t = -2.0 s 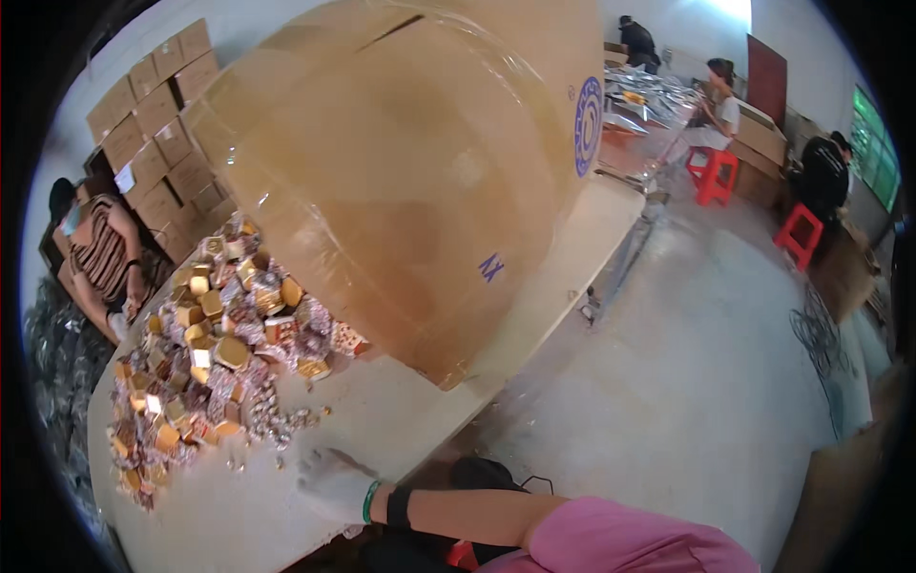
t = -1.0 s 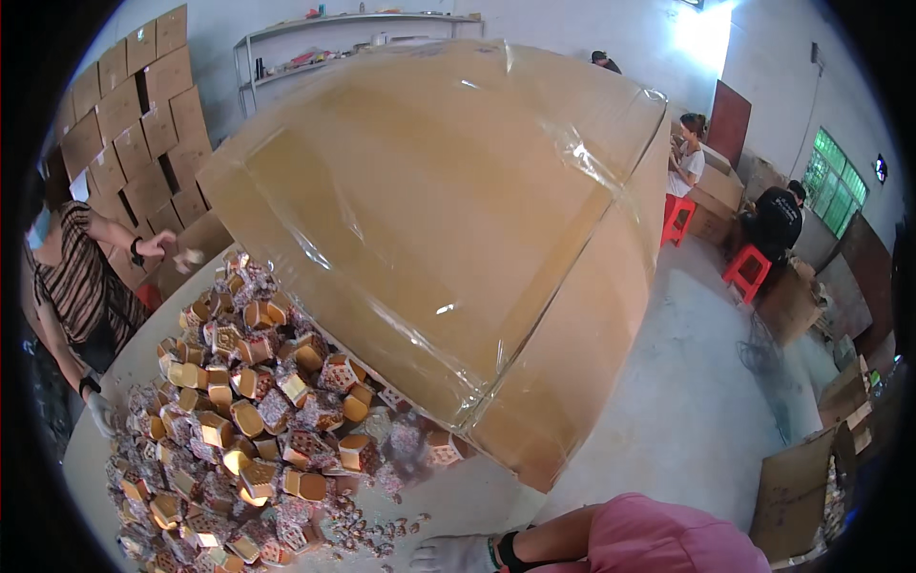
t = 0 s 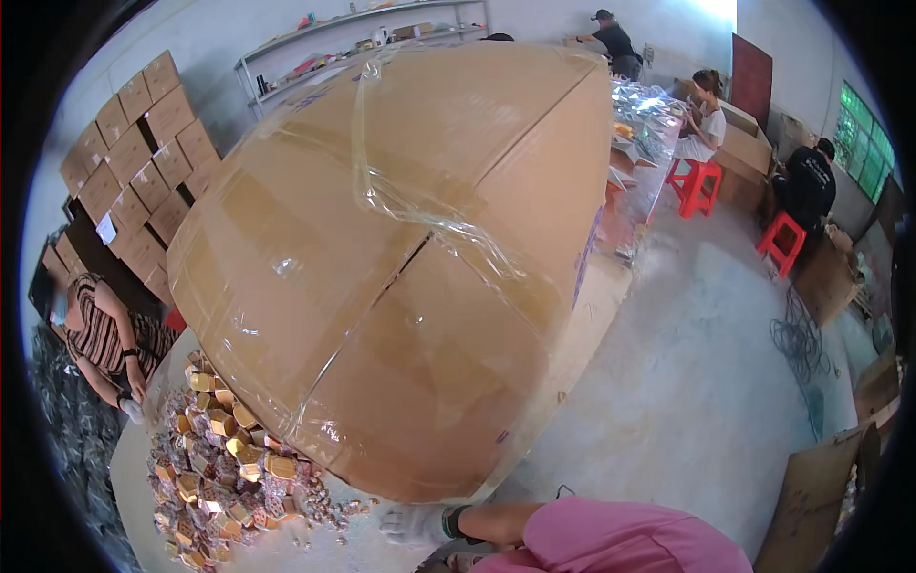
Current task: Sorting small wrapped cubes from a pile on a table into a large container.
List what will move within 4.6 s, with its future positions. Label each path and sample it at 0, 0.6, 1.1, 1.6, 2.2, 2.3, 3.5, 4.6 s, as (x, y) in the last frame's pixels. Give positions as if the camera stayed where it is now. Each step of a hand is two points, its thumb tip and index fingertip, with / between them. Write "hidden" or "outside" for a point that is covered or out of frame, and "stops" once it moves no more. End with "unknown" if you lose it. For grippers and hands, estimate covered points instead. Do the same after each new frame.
small glittery gingerbread house ornament: hidden hidden (292, 498) (292, 498) (304, 530) (305, 529) outside hidden
small glittery gingerbread house ornament: hidden hidden hidden hidden hidden hidden (302, 516) (314, 571)
left hand: (382, 533)/(373, 522) outside outside (306, 531)/(286, 527) (310, 539)/(289, 533) (312, 541)/(289, 534) outside (302, 563)/(311, 556)
right hand: (408, 545)/(393, 537) (412, 535)/(399, 520) (416, 525)/(401, 512) (383, 519)/(385, 511) (341, 513)/(359, 516) (328, 511)/(348, 519) (333, 515)/(329, 514) (321, 568)/(327, 565)

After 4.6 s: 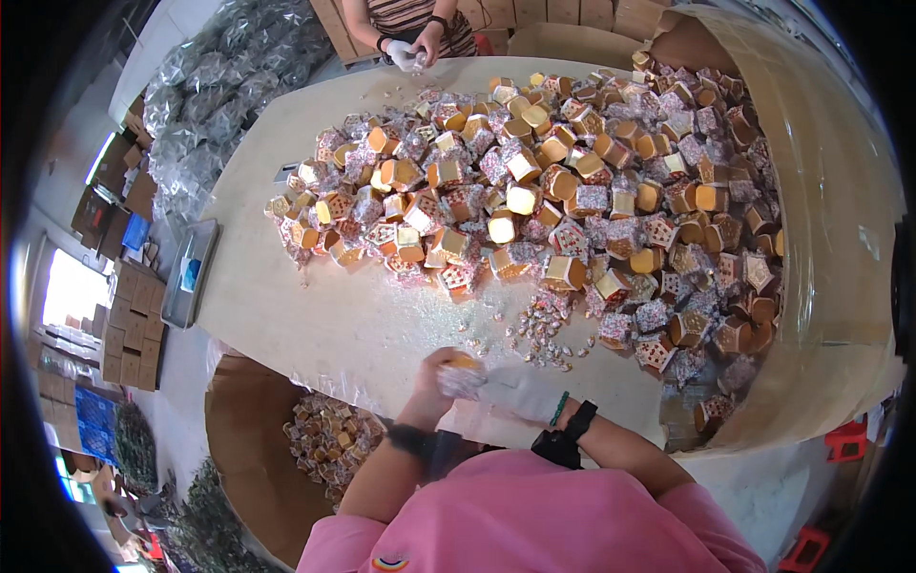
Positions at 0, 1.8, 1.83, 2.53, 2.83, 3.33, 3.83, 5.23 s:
small glittery gingerbread house ornament: hidden hidden hidden hidden (479, 276) (450, 347) (291, 406) hidden
small glittery gingerbread house ornament: hidden hidden hidden hidden hidden (458, 276) (458, 276) (420, 353)
left hand: (444, 349)/(460, 352) (447, 357)/(459, 361) (440, 360)/(452, 364) (448, 251)/(460, 229) (457, 302)/(463, 268) (463, 359)/(449, 346) (380, 352)/(362, 339) (397, 345)/(413, 349)
right hand: (486, 389)/(487, 388) (469, 397)/(479, 389) (467, 397)/(476, 390) (515, 358)/(521, 353) (525, 319)/(532, 334) (501, 326)/(507, 354) (536, 339)/(535, 330) (495, 339)/(502, 357)

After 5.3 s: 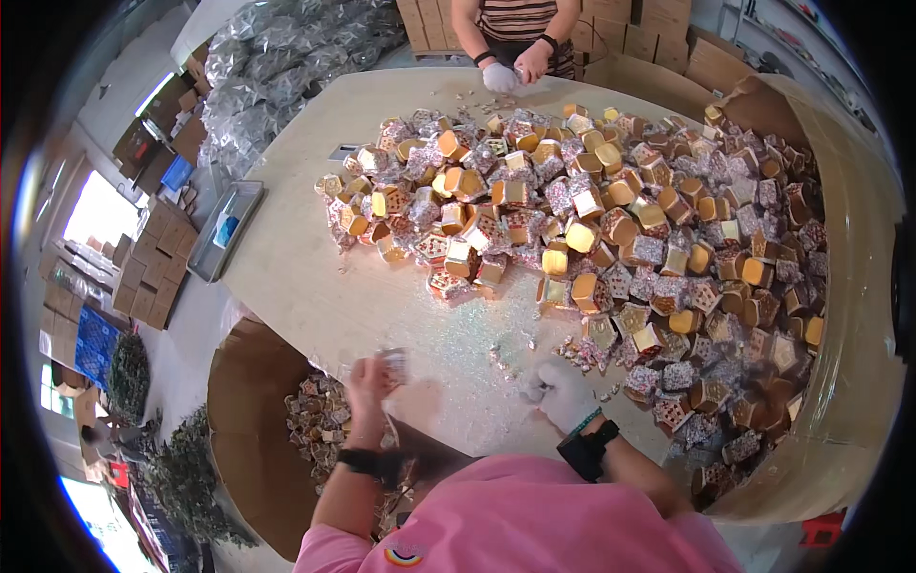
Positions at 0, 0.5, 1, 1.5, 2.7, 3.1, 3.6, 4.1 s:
small glittery gingerbread house ornament: hidden hidden (489, 253) (495, 367) hidden hidden hidden hidden
small glittery gingerbread house ornament: (552, 294) (552, 294) (552, 294) (552, 294) (552, 294) (557, 289) (527, 361) (445, 358)
left hand: (376, 355)/(384, 363) (473, 231)/(444, 223) (487, 253)/(472, 225) (478, 342)/(487, 340) (442, 339)/(433, 328) (545, 305)/(546, 276) (502, 378)/(510, 343) (420, 351)/(441, 351)
right hand: (537, 384)/(537, 379) (555, 380)/(553, 367) (563, 363)/(562, 369) (517, 380)/(517, 399) (529, 386)/(535, 383) (558, 388)/(564, 385) (541, 357)/(537, 377) (543, 361)/(534, 381)

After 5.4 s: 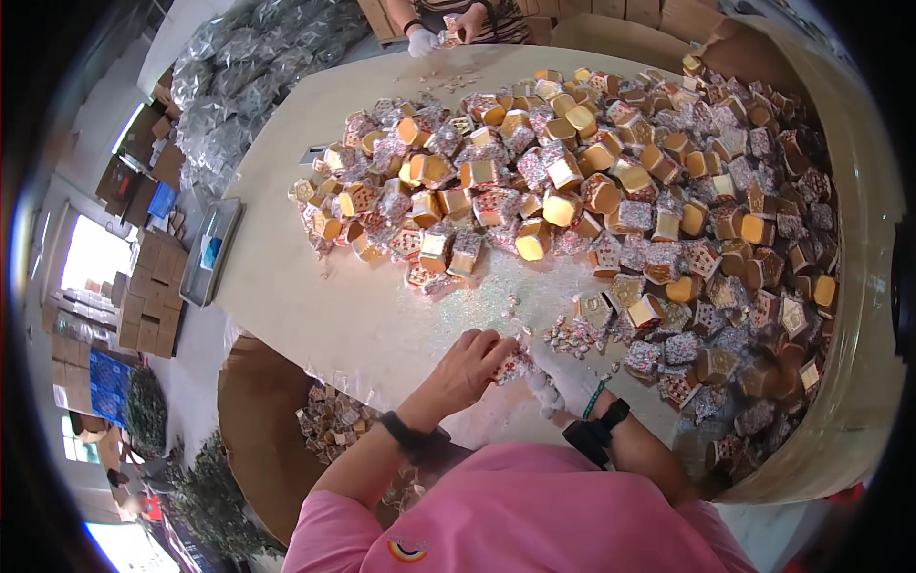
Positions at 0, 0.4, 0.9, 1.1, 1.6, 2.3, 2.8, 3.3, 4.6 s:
small glittery gingerbread house ornament: (508, 365) (454, 372) hidden hidden hidden hidden hidden hidden hidden
small glittery gingerbread house ornament: (435, 251) (435, 251) (435, 251) (435, 251) (437, 242) (479, 356) (302, 405) hidden hidden
small glittery gingerbread house ornament: hidden hidden hidden hidden hidden (400, 265) (400, 265) hidden (480, 351)
left hand: (492, 376)/(513, 342) (493, 378)/(454, 337) (372, 347)/(334, 327) (431, 285)/(397, 256) (448, 265)/(428, 242) (446, 336)/(461, 339) (298, 406)/(320, 389) (426, 265)/(424, 241) (448, 326)/(465, 328)
right hand: (537, 349)/(542, 377) (516, 341)/(519, 371) (529, 347)/(532, 350) (539, 355)/(545, 358) (542, 358)/(549, 370) (507, 348)/(509, 378) (533, 337)/(538, 353) (544, 342)/(539, 357) (508, 337)/(511, 369)

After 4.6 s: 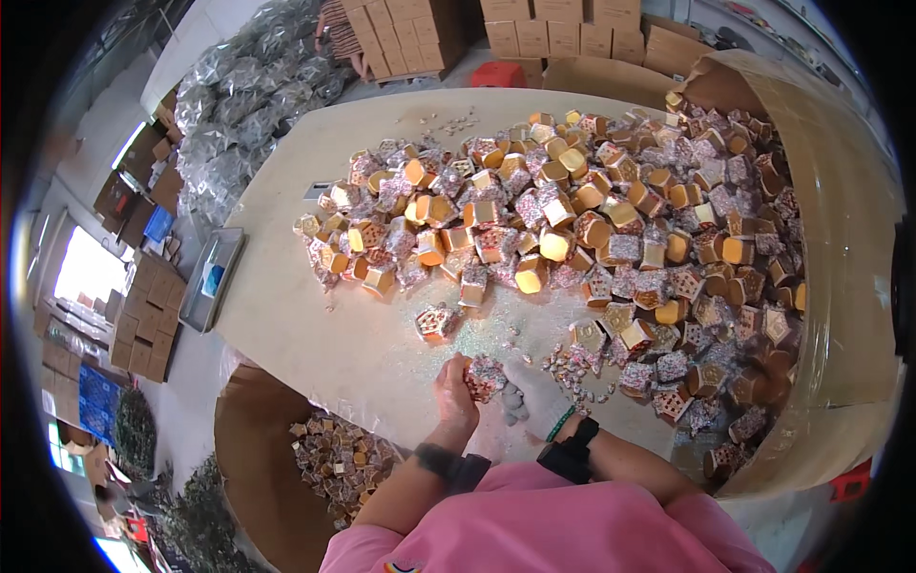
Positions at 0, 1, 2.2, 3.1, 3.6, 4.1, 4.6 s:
small glittery gingerbread house ornament: (435, 324) (443, 319) (454, 395) hidden hidden hidden hidden
small glittery gingerbread house ornament: (474, 286) (474, 286) (474, 286) (466, 292) (487, 384) (492, 396) (450, 402)
left hand: (452, 356)/(468, 358) (444, 342)/(430, 309) (439, 384)/(451, 377) (474, 312)/(453, 297) (474, 403)/(472, 373) (466, 382)/(475, 380) (415, 394)/(441, 391)
right hand: (511, 363)/(515, 392) (538, 357)/(544, 350) (519, 370)/(524, 392) (541, 378)/(541, 384) (513, 368)/(517, 389) (518, 374)/(520, 400) (520, 380)/(524, 392)

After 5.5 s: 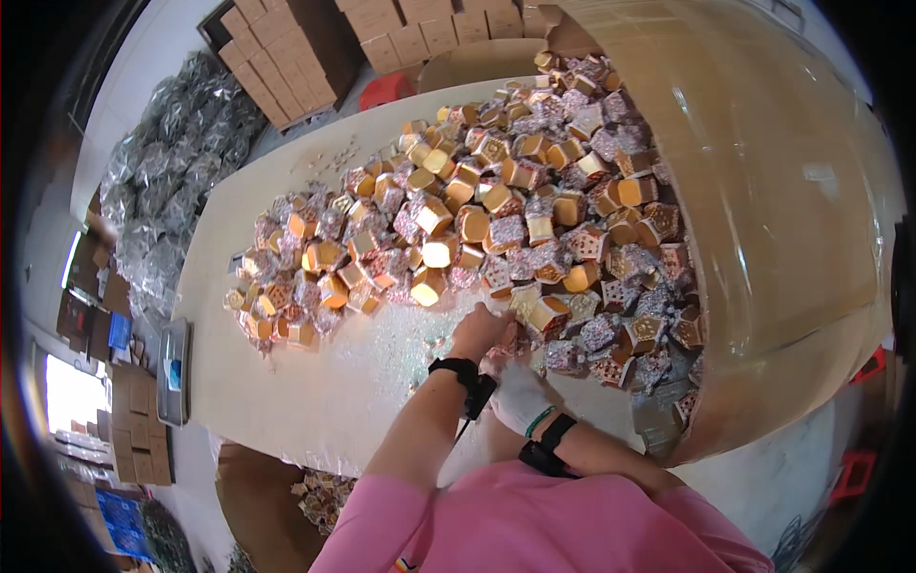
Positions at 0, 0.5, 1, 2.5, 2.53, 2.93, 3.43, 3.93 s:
small glittery gingerbread house ornament: (508, 332) (498, 333) (504, 343) (424, 407) (423, 408) (315, 483) hidden hidden
left hand: (513, 315)/(483, 315) (496, 322)/(474, 314) (503, 334)/(480, 328) (423, 373)/(439, 379) (421, 375)/(437, 382) (294, 474)/(310, 469) (371, 530)/(372, 529) (366, 511)/(366, 509)
right hand: (492, 394)/(488, 374) (487, 403)/(490, 395) (495, 402)/(493, 389) (444, 422)/(452, 411) (443, 423)/(451, 411) (473, 407)/(465, 393) (482, 470)/(466, 454) (511, 444)/(507, 413)

